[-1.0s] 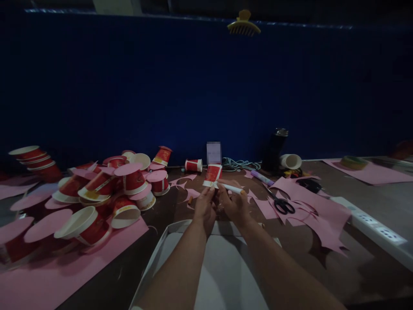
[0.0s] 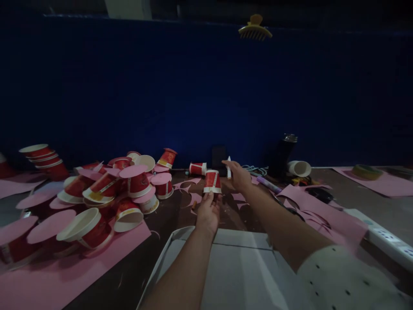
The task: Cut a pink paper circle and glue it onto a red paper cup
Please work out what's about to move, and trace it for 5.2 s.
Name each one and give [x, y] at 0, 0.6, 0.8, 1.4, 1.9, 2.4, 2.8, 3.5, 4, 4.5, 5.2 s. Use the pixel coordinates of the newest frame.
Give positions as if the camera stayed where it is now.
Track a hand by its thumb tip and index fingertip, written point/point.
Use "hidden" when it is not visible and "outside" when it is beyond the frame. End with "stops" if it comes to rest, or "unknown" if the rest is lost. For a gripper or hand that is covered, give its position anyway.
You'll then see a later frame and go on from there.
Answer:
white marker with yellow end: [229, 168] [224, 168] [225, 168] [237, 179] [233, 193] [235, 190] stops
left hand: [213, 192]/[211, 190] [212, 192]/[211, 191] [212, 192]/[211, 191] [216, 191]/[214, 190] [219, 191]/[218, 190] [220, 191]/[220, 190] [222, 193]/[221, 190] stops
right hand: [228, 173]/[222, 161] [226, 175]/[219, 167] [226, 173]/[220, 165] [230, 176]/[225, 170] [222, 190]/[219, 187] [224, 189]/[222, 190] [224, 188]/[221, 191] [224, 188]/[222, 191] stops

